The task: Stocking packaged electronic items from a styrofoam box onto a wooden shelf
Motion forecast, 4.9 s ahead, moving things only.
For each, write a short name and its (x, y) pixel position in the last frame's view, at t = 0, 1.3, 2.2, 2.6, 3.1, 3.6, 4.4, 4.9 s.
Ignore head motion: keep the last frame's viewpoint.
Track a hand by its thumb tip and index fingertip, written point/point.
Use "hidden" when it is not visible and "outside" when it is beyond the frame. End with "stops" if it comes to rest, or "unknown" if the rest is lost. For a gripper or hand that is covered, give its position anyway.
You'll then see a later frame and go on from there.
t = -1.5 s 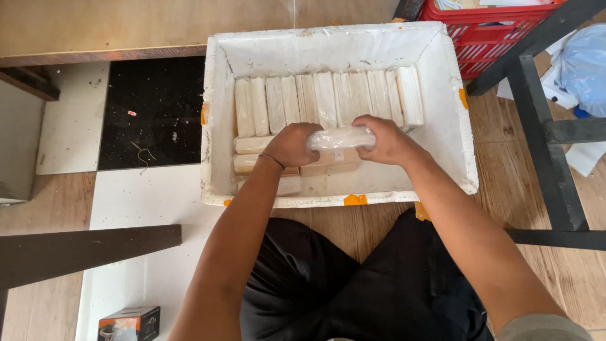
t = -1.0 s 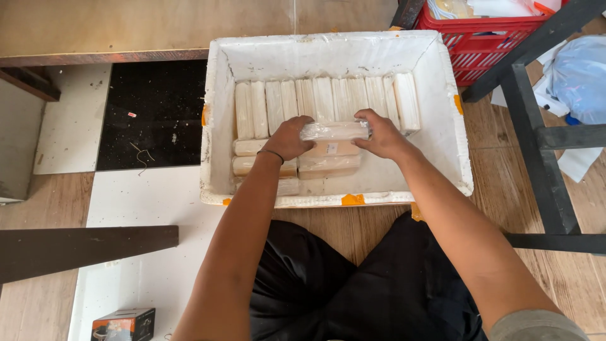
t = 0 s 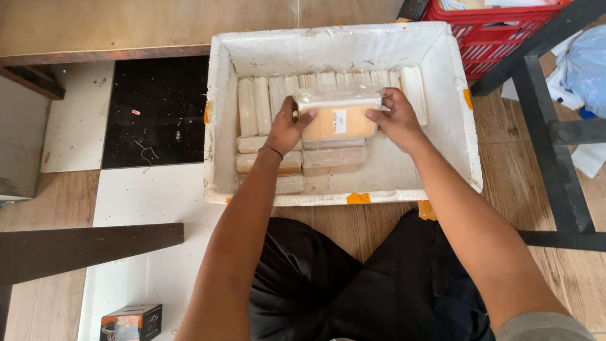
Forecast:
plastic-wrapped orange and white pack: (339, 117) (345, 169) (361, 237) (402, 247) (391, 283) (369, 264) (379, 264) (359, 245)
left hand: (316, 111)/(301, 101) (300, 160)/(293, 156) (289, 246)/(287, 217) (339, 286)/(316, 237) (384, 340)/(357, 265) (356, 305)/(323, 245) (341, 303)/(331, 245) (386, 303)/(330, 226)
right hand: (369, 112)/(378, 93) (392, 151)/(395, 134) (432, 281)/(424, 221) (434, 263)/(444, 224) (426, 266)/(418, 230) (414, 317)/(403, 246) (407, 313)/(408, 246) (370, 293)/(405, 242)

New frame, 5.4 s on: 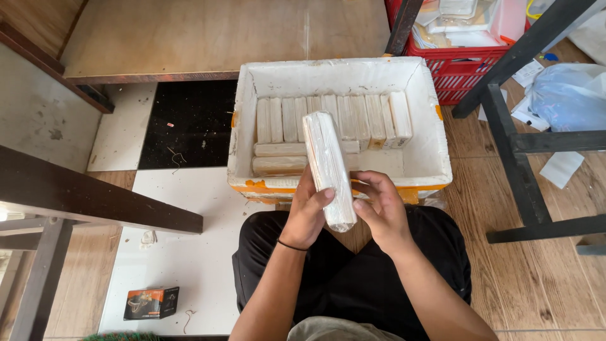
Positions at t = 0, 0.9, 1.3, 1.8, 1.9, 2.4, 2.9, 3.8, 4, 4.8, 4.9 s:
plastic-wrapped orange and white pack: (329, 170) (325, 168) (344, 168) (355, 158) (355, 155) (344, 114) (334, 17) (329, 7) (328, 6) outside outside
left hand: (332, 193)/(327, 155) (311, 194)/(325, 166) (314, 184)/(323, 159) (330, 176)/(328, 150) (330, 181)/(325, 153) (332, 157)/(314, 133) (325, 51)/(311, 38) (335, 46)/(318, 27) (321, 41)/(313, 27) (311, 0)/outside outside
right hand: (354, 204)/(358, 175) (365, 188)/(358, 176) (370, 193)/(368, 176) (379, 188)/(383, 171) (378, 187)/(382, 170) (368, 154)/(377, 137) (351, 52)/(362, 39) (337, 37)/(338, 20) (337, 35)/(337, 18) outside outside

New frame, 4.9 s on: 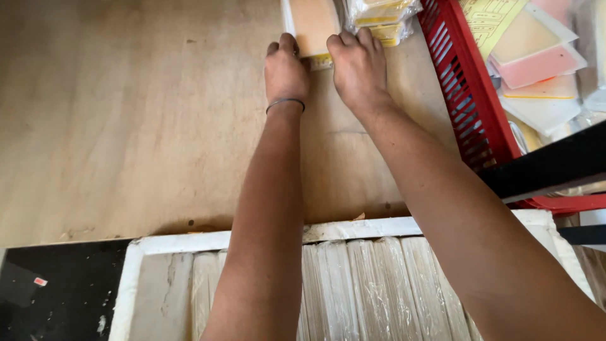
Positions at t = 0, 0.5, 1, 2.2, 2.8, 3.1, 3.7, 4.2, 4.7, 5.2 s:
plastic-wrapped orange and white pack: (312, 27) outside outside (320, 51) stops
left hand: (299, 65)/(295, 49) (297, 58)/(297, 32) (312, 59)/(307, 34) (323, 315)/(321, 274) outside outside outside outside outside outside
right hand: (350, 57)/(338, 46) (340, 49)/(336, 41) (327, 58)/(330, 41) (461, 331)/(466, 304) outside outside outside outside stops

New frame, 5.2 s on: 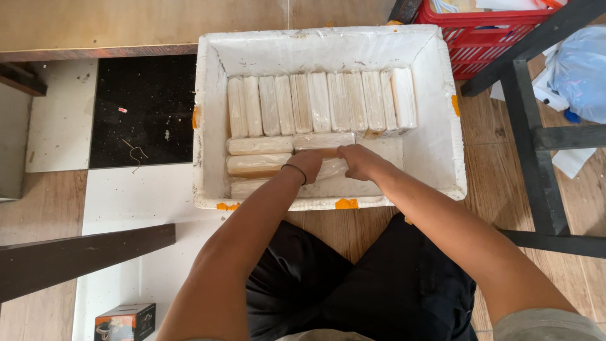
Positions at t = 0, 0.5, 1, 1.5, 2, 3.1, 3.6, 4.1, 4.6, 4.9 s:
plastic-wrapped orange and white pack: (329, 170) (331, 172) (333, 168) (342, 161) (356, 241) (358, 285) (348, 252) (370, 250) (385, 248) (364, 250)
left hand: (313, 172)/(311, 169) (315, 183)/(313, 170) (316, 180)/(315, 166) (320, 185)/(322, 153) (324, 292)/(307, 229) (314, 330)/(315, 308) (257, 300)/(270, 288) (295, 303)/(304, 287) (339, 332)/(327, 313) outside/(321, 280)
right hand: (349, 175)/(340, 157) (351, 168)/(344, 158) (354, 165)/(350, 155) (373, 163)/(375, 140) (421, 247)/(427, 202) (445, 285)/(443, 235) (410, 332)/(402, 277) (418, 316)/(424, 274) (414, 303)/(431, 264) (406, 287)/(416, 244)

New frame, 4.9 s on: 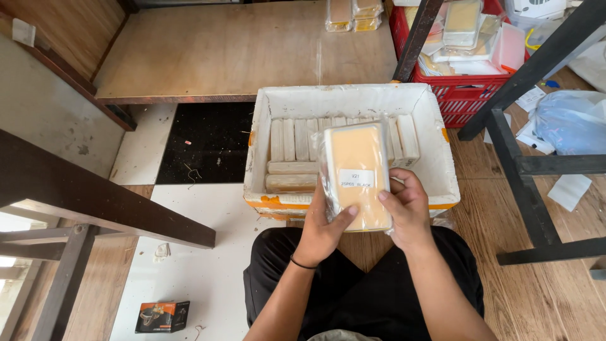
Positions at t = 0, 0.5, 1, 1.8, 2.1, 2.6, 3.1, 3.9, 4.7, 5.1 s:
plastic-wrapped orange and white pack: (357, 177) (358, 184) (356, 180) (355, 151) (357, 112) (353, 34) outside outside outside outside
left hand: (358, 211)/(329, 166) (354, 207)/(321, 165) (343, 200)/(316, 167) (311, 171)/(319, 170) (335, 166)/(333, 148) (343, 107)/(335, 91) (348, 46)/(331, 26) (336, 20)/(325, 12) (337, 37)/(336, 16) (343, 37)/(340, 16)
right hand: (382, 193)/(389, 174) (383, 197)/(384, 178) (381, 194)/(380, 177) (377, 191)/(383, 172) (380, 170)/(385, 155) (374, 112)/(378, 99) (360, 38)/(363, 26) (359, 17)/(358, 11) (345, 35)/(344, 20) (352, 36)/(349, 29)

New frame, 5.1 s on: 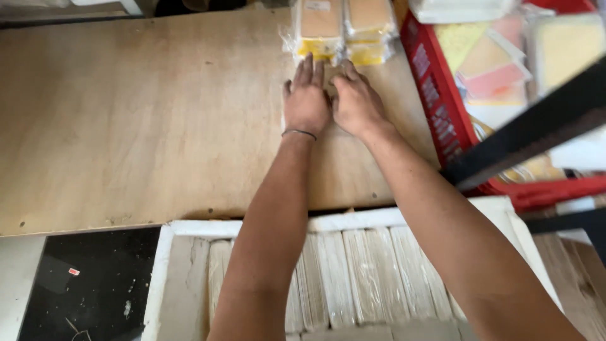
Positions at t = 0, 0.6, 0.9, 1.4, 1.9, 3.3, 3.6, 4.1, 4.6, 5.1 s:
plastic-wrapped orange and white pack: (362, 334) (362, 334) (362, 334) (362, 334) (362, 334) (343, 340) (342, 340) (344, 336) outside outside
left hand: (326, 97)/(317, 60) (337, 242)/(349, 230) outside outside outside (313, 332)/(314, 318) (311, 330)/(315, 311) (310, 337)/(313, 321) outside/(318, 326) outside
right hand: (341, 101)/(336, 88) (411, 302)/(402, 277) outside outside outside outside outside/(358, 336) outside/(361, 331) outside/(367, 334) outside

